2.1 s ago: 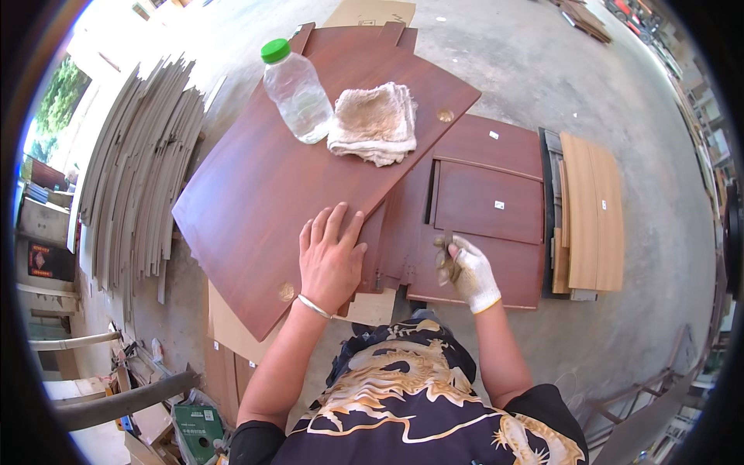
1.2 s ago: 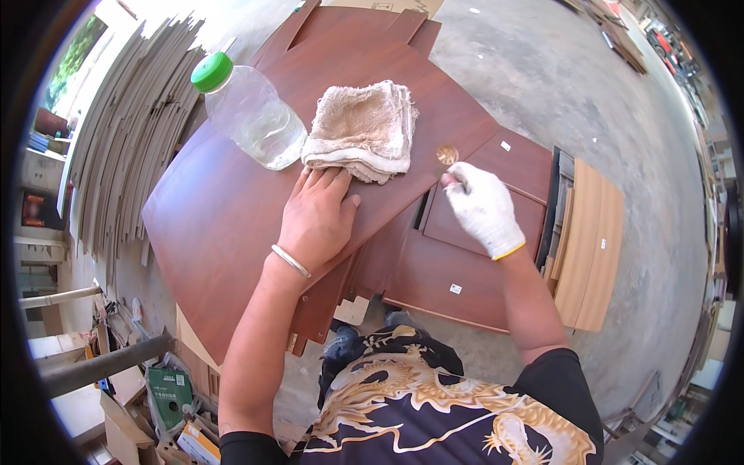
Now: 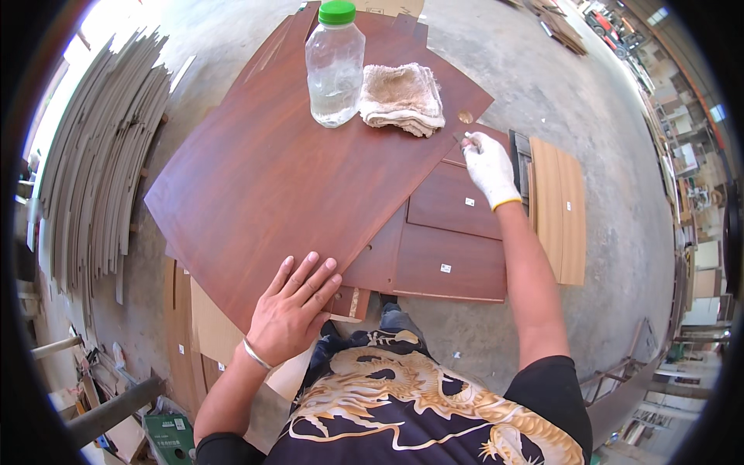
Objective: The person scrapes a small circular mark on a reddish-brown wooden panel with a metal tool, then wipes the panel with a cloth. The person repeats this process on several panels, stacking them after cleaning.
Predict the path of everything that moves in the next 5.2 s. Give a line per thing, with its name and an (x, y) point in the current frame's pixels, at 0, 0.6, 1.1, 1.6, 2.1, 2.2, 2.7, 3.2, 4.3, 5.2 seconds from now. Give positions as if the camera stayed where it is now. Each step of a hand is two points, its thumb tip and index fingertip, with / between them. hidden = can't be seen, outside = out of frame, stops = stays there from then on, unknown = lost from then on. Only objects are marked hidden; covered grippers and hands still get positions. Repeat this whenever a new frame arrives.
reddish-brown wooden panel with two round holes: (320, 157) (320, 155) (319, 150) (316, 153) (299, 159) (295, 162) (281, 175) (274, 177) (276, 184) (291, 172)
small metal scraper blade: (462, 141) (457, 140) (435, 159) (388, 210) (383, 214) (377, 221) (344, 265) (322, 291) (287, 371) (370, 245)
left hand: (323, 315)/(338, 277) (318, 311)/(334, 278) (313, 307)/(330, 276) (314, 306)/(332, 275) (309, 298)/(325, 273) (298, 291)/(314, 269) (279, 276)/(296, 247) (287, 262)/(300, 237) (291, 261)/(304, 236) (296, 324)/(310, 299)
right hand: (465, 140)/(468, 142) (459, 141)/(463, 141) (439, 158)/(443, 160) (393, 214)/(401, 215) (391, 220)/(399, 221) (385, 228)/(393, 229) (349, 271)/(359, 270) (326, 300)/(337, 297) (296, 377)/(295, 370) (373, 251)/(379, 249)

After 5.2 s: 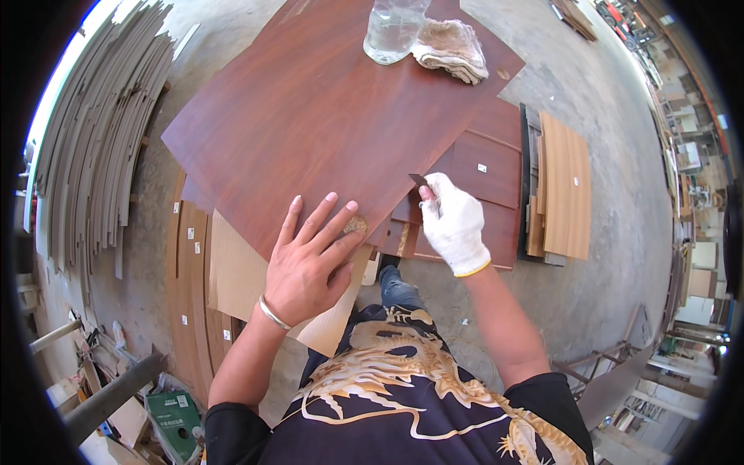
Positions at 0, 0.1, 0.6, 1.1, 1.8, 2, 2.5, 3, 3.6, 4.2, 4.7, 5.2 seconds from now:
reddish-brown wooden panel with two round holes: (346, 99) (347, 97) (349, 96) (350, 95) (367, 96) (365, 93) (380, 92) (383, 91) (352, 91) (361, 86) (364, 85) (368, 85)
small metal scraper blade: (420, 181) (413, 193) (433, 176) (419, 175) (434, 207) (440, 212) (430, 200) (429, 185) (423, 172) (415, 177) (422, 169) (413, 176)
left hand: (340, 264)/(359, 234) (339, 266)/(355, 237) (334, 253)/(346, 238) (328, 254)/(346, 234) (389, 208)/(386, 191) (399, 183)/(393, 173) (390, 171)/(385, 169) (350, 232)/(358, 211) (283, 253)/(309, 247) stops
right hand: (423, 187)/(428, 186) (420, 195)/(425, 191) (437, 189)/(438, 171) (418, 184)/(424, 174) (433, 220)/(439, 212) (442, 223)/(444, 218) (431, 213)/(435, 205) (432, 199)/(435, 189) (423, 184)/(428, 177) (412, 187)/(420, 174) (422, 179)/(428, 166) (416, 188)/(419, 175)

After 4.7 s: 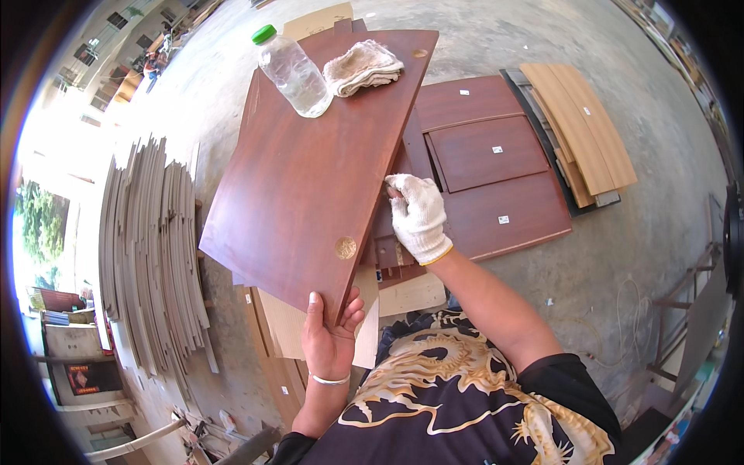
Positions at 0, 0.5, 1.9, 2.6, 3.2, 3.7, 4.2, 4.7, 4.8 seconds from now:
reddish-brown wooden panel with two round holes: (312, 149) (313, 148) hidden (314, 149) (316, 147) (314, 151) (309, 165) stops
small metal scraper blade: (388, 186) (381, 196) (383, 200) (387, 194) (390, 190) (395, 182) (400, 175) (386, 253) (406, 197)
right hand: (396, 194)/(389, 182) (392, 203)/(382, 193) (398, 205)/(385, 198) (397, 208)/(387, 202) (395, 203)/(389, 193) (382, 246)/(373, 234) (409, 173)/(411, 179) (397, 241)/(398, 239) (404, 193)/(407, 196)

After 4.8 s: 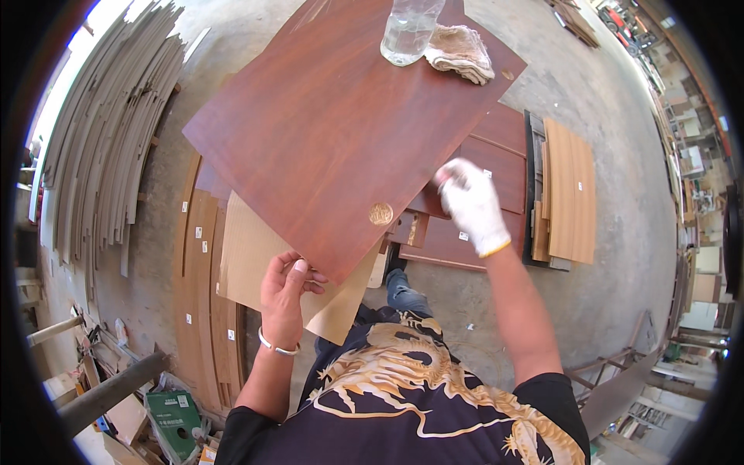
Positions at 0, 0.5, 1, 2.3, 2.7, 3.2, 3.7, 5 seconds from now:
reddish-brown wooden panel with two round holes: (363, 101) (352, 108) (345, 108) (340, 117) stops
small metal scraper blade: (438, 183) (365, 255) (386, 236) (429, 216) (400, 235) (386, 239) (375, 253) (378, 251)
left hand: (299, 260)/(305, 251) (293, 249)/(300, 242) (296, 240)/(302, 241) (298, 230)/(300, 241) (298, 232)/(300, 240) stops
right hand: (439, 179)/(438, 182) (373, 259)/(380, 258) (391, 238)/(398, 239) (430, 222)/(428, 218) (408, 237)/(411, 229) (387, 246)/(395, 245) (381, 257)/(388, 255) (380, 258)/(385, 258)

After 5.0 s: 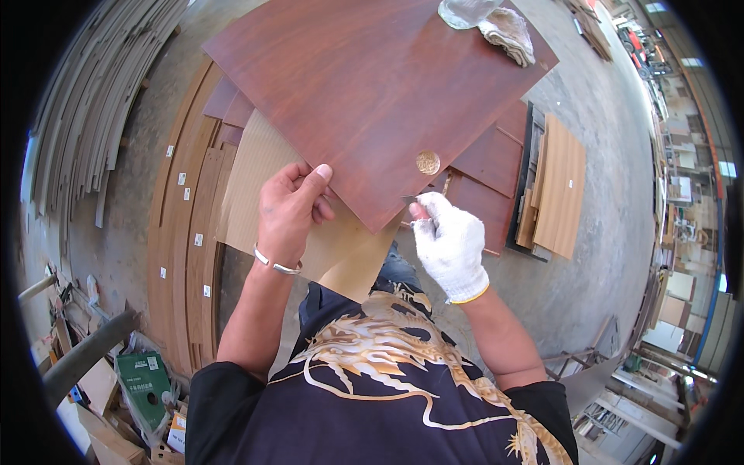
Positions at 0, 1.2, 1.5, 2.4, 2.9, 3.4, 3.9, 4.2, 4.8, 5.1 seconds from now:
reddish-brown wooden panel with two round holes: (392, 58) (405, 51) (410, 48) (361, 53) (383, 64) (389, 79) (406, 73) (413, 66) (420, 59) hidden
small metal scraper blade: (410, 201) (358, 253) (404, 222) (514, 154) (549, 77) (535, 73) (529, 121) (523, 155) (515, 184) (510, 194)
left hand: (324, 167)/(326, 176) (339, 197)/(333, 191) (358, 210)/(348, 192) (201, 77)/(179, 74) (295, 75)/(268, 60) (297, 78)/(268, 62) (315, 63)/(281, 48) (321, 57)/(283, 44) (329, 50)/(290, 36) unknown
right hand: (411, 209)/(416, 210) (367, 259)/(368, 251) (411, 229)/(408, 233) (516, 152)/(509, 154) (550, 81)/(546, 84) (540, 76)/(538, 78) (538, 126)/(540, 126) (529, 159)/(534, 160) (522, 186)/(527, 187) (517, 198)/(523, 196)

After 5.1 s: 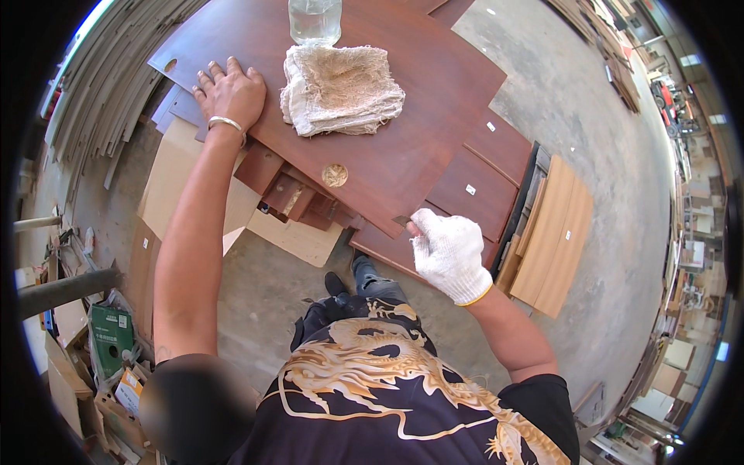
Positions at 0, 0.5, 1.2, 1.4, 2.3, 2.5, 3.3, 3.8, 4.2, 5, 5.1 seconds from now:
small metal scraper blade: (403, 221) (425, 194) (418, 206) (423, 198) (404, 226) (405, 225) (406, 220) (398, 230) (413, 234) (404, 237) (405, 236)
right hand: (414, 227)/(422, 226) (434, 198)/(440, 198) (430, 206)/(435, 207) (430, 206)/(437, 207) (414, 233)/(421, 233) (416, 231)/(420, 231) (413, 234)/(413, 233) (405, 240)/(413, 239) (412, 249)/(418, 247) (403, 252)/(408, 251) (401, 253)/(406, 251)

